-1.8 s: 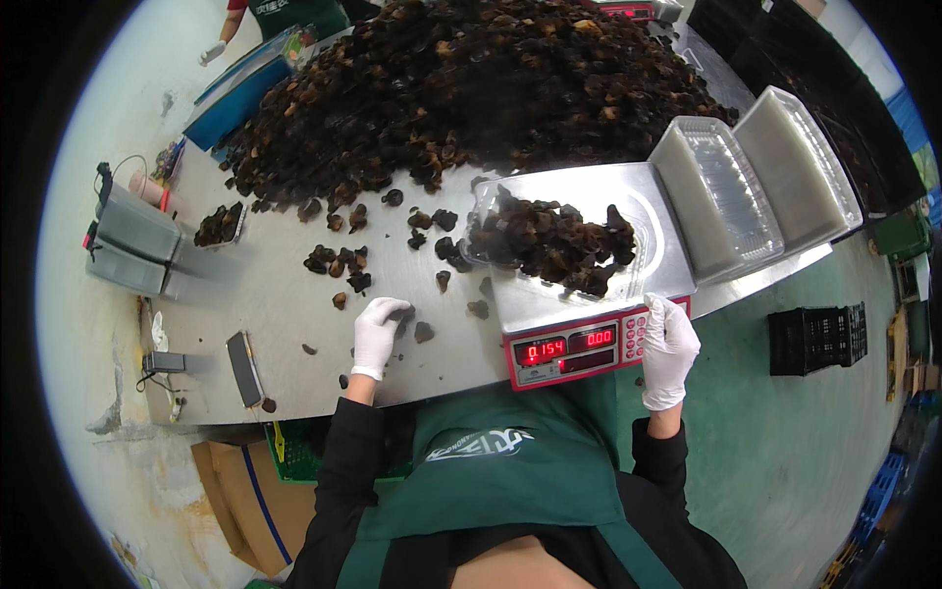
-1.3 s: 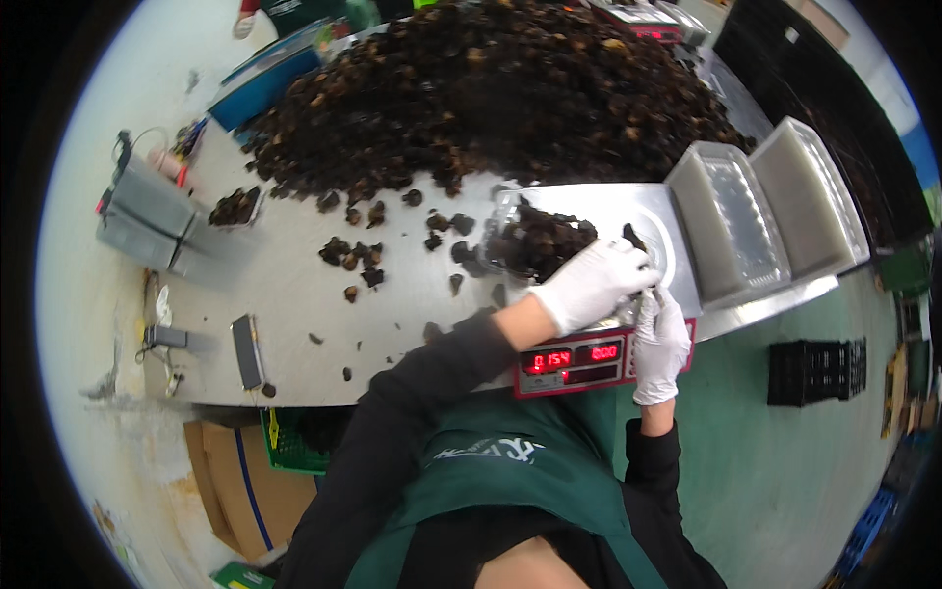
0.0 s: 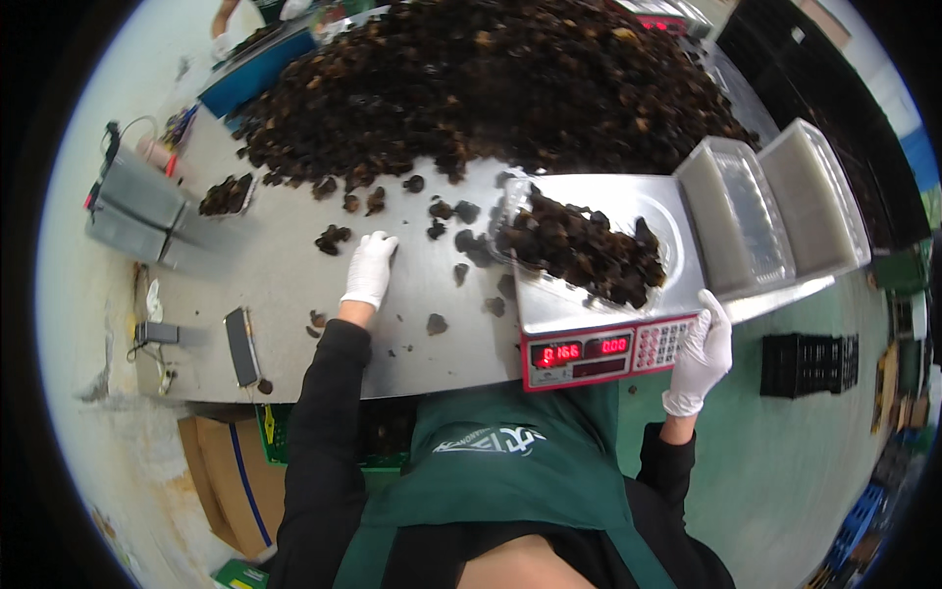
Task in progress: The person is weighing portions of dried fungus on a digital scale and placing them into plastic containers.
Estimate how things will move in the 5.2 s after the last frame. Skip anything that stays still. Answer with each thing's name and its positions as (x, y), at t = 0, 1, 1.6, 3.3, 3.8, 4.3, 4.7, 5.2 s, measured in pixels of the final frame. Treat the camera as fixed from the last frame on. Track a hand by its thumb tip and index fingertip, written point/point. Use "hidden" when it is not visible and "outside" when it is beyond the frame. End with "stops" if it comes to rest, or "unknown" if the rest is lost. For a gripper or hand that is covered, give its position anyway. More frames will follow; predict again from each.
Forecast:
clear plastic container of fungus: (580, 249) (580, 249) (580, 249) (251, 264) (218, 238) stops
left hand: (385, 255)/(394, 242) (479, 221)/(492, 202) (419, 248)/(423, 236) (237, 293)/(240, 291) (223, 274)/(223, 271) (325, 311)/(320, 296) (345, 390)/(341, 385) (461, 297)/(467, 287)
right hand: (704, 310)/(708, 295) (689, 324)/(692, 310) (680, 325)/(682, 310) (491, 314)/(480, 326) (503, 300)/(492, 317) (659, 267)/(640, 269) (777, 254)/(783, 245) (751, 221)/(758, 238)

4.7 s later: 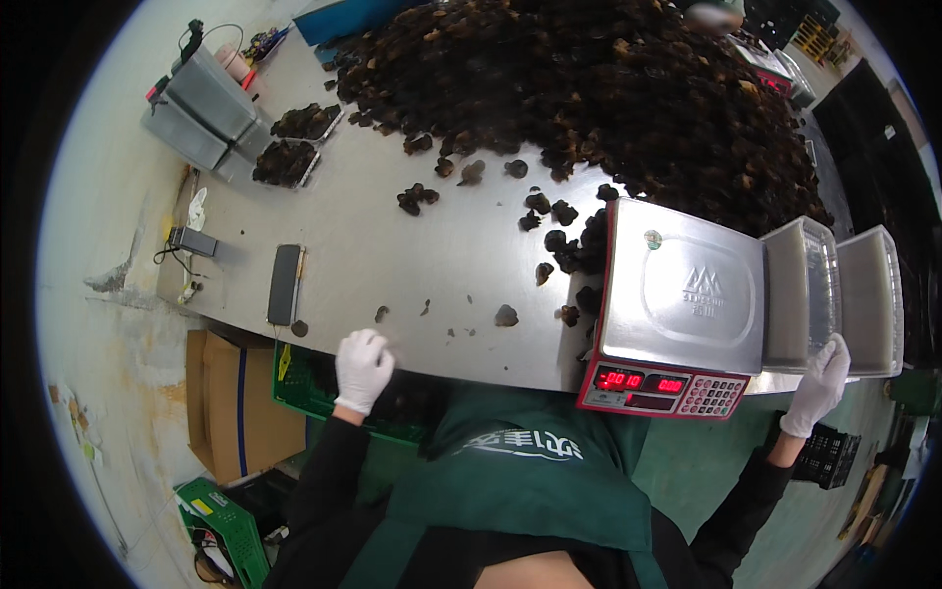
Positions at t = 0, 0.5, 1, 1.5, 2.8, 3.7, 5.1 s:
clear plastic container of fungus: (287, 163) (287, 163) (287, 163) (287, 163) (287, 163) (290, 116) (281, 115)
left hand: (386, 354)/(383, 347) (538, 295)/(547, 287) (421, 294)/(427, 282) (513, 204)/(520, 194) (498, 220)/(513, 177) (302, 143)/(298, 134) (433, 269)/(455, 236)
right hand: (830, 344)/(837, 337) (815, 304)/(815, 321) (814, 310)/(812, 324) (813, 311)/(810, 325) (816, 320)/(815, 326) (820, 334)/(817, 340) (805, 315)/(805, 327)

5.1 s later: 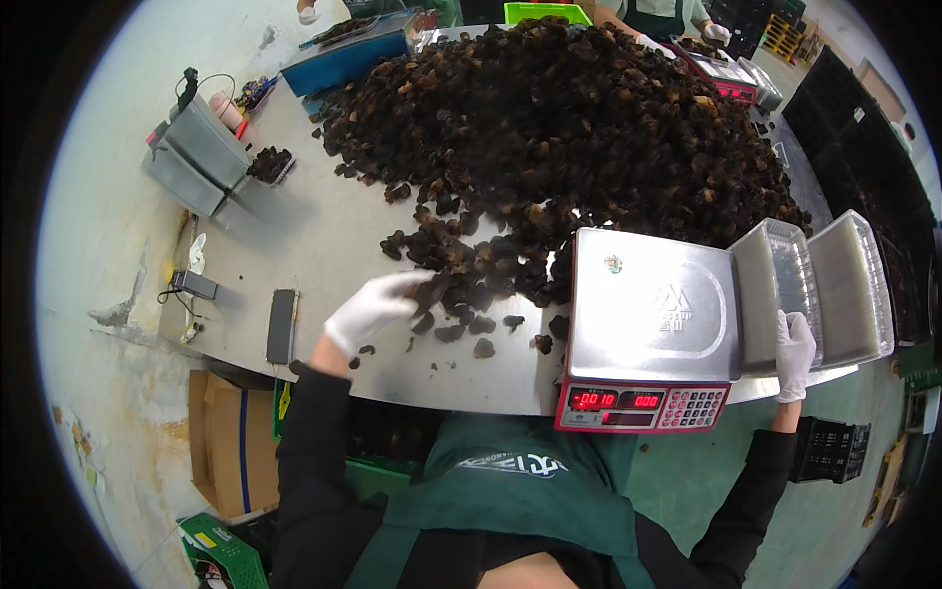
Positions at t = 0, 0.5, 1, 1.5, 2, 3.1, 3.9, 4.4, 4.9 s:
clear plastic container of fungus: hidden hidden hidden (711, 275) (655, 313) (657, 324) (651, 316) (646, 314) (656, 313)
left hand: (411, 309)/(431, 278) (367, 351)/(369, 327) (485, 285)/(490, 269) (467, 302)/(469, 294) (508, 288)/(512, 283) (482, 300)/(491, 293) (362, 351)/(360, 347) (343, 376)/(346, 369) (337, 383)/(337, 378)
right hand: (781, 315)/(783, 327) (785, 315)/(790, 327) (783, 312)/(789, 324) (719, 357)/(721, 360) (675, 373)/(684, 367) (615, 397)/(622, 390) (599, 392)/(604, 387) (584, 393)/(588, 389) (582, 397)/(587, 394)

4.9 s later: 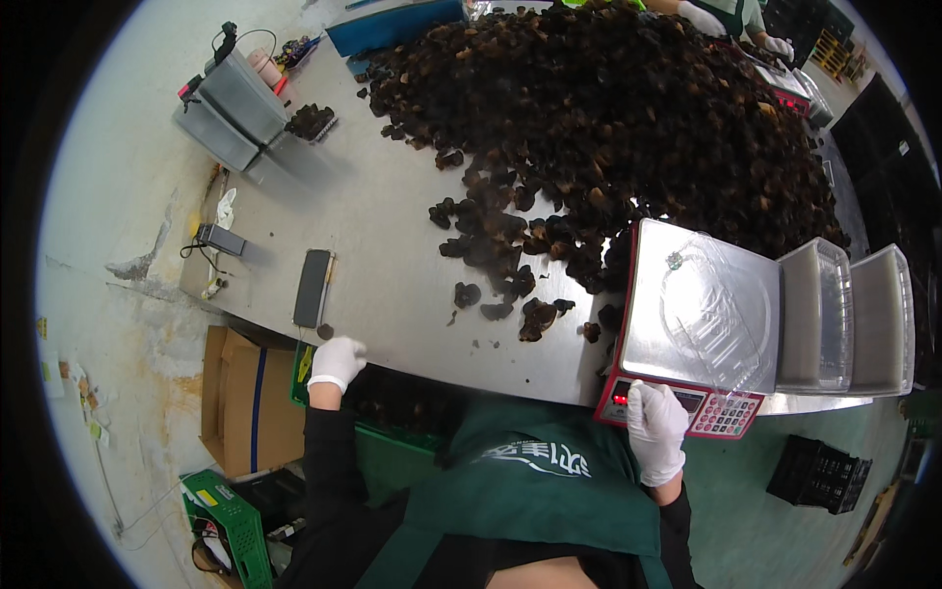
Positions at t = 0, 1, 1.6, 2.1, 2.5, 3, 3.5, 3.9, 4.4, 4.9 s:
clear plastic container of fungus: (712, 314) (708, 304) (708, 304) (708, 304) (708, 304) (711, 312) (688, 312) (669, 298) stops
handful of dark dried fungus: hidden hidden (463, 253) (454, 237) (448, 250) (491, 270) (482, 263) (676, 307) (663, 312) (663, 312)
brown dried fungus piece: (536, 320) (536, 320) (536, 320) (539, 328) (709, 314) stops
left hand: (366, 353)/(367, 348) (481, 245)/(486, 230) (449, 249)/(459, 234) (449, 245)/(452, 219) (441, 251)/(449, 220) (497, 299)/(509, 272) (498, 268)/(503, 254) (680, 309)/(699, 300) (523, 229)/(527, 211) (475, 255)/(476, 234)
right hand: (628, 390)/(633, 388) (618, 377)/(624, 368) (557, 344)/(569, 305) (554, 334)/(555, 332) (712, 318)/(715, 309) (756, 374)/(780, 372) (740, 364)/(755, 356) (728, 347)/(740, 337) (758, 353)/(770, 342) (542, 314)/(538, 280)

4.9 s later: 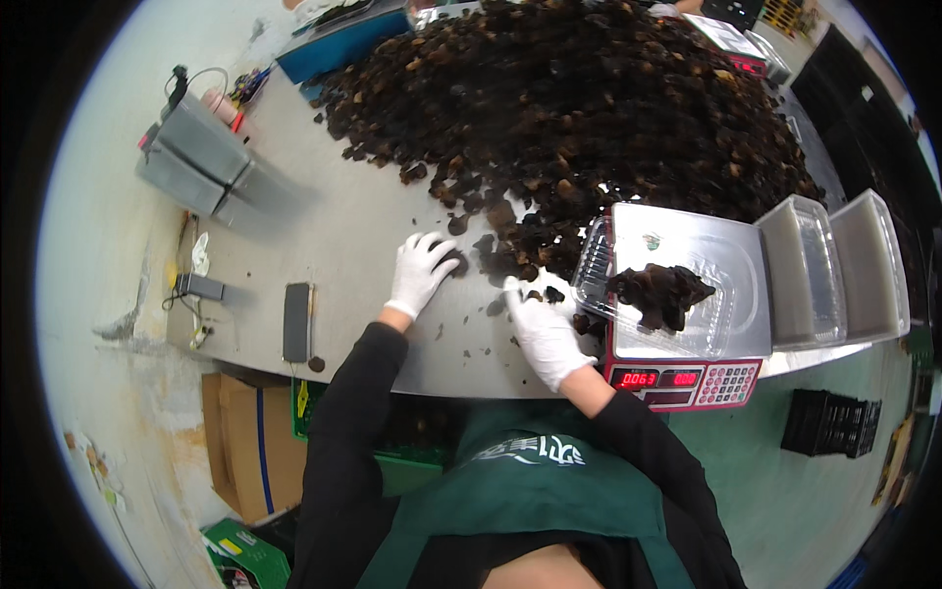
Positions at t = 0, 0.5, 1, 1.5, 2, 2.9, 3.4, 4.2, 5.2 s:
left hand: (453, 264)/(450, 243) (435, 228)/(433, 220) (646, 294)/(666, 257) (626, 273)/(642, 251) (514, 330)/(516, 316) (463, 308)/(470, 289) (497, 282)/(505, 271) (624, 312)/(636, 294) (485, 223)/(494, 208)
right hand: (528, 314)/(520, 281) (522, 322)/(523, 318) (717, 307)/(703, 310) (713, 320)/(721, 307) (716, 317)/(728, 304) (534, 325)/(555, 281) (530, 318)/(528, 316) (702, 280)/(711, 260) (747, 325)/(754, 312)

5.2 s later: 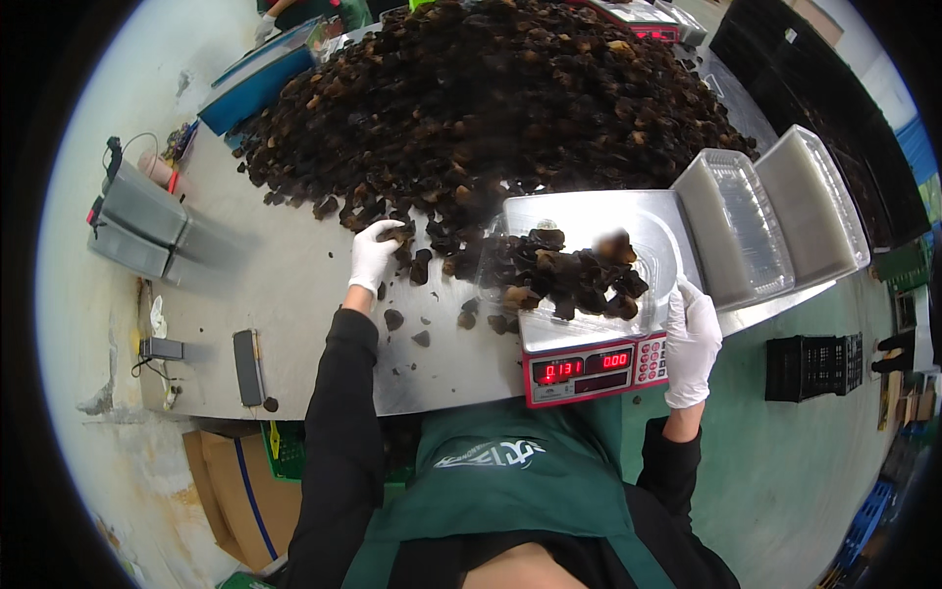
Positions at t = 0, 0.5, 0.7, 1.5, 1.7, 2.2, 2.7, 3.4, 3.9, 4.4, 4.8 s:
clear plastic container of fungus: (567, 272) (561, 270) (564, 267) (571, 271) (571, 271) (571, 271) (571, 271) (571, 271) (571, 271) (575, 273) (505, 328)
left hand: (399, 242)/(405, 225) (589, 289)/(620, 274) (585, 299)/(625, 280) (452, 260)/(459, 245) (514, 280)/(543, 266) (517, 303)/(532, 249) (402, 289)/(404, 271) (391, 282)/(392, 275) (608, 321)/(641, 302) (554, 217)/(556, 214) (456, 313)/(453, 316)
right hand: (672, 296)/(680, 280) (622, 304)/(648, 268) (614, 306)/(639, 260) (666, 302)/(679, 280) (658, 304)/(671, 283) (679, 310)/(690, 297) (678, 309)/(684, 298) (676, 317)/(683, 304) (671, 328)/(679, 317) (610, 348)/(606, 353) (547, 352)/(534, 370)

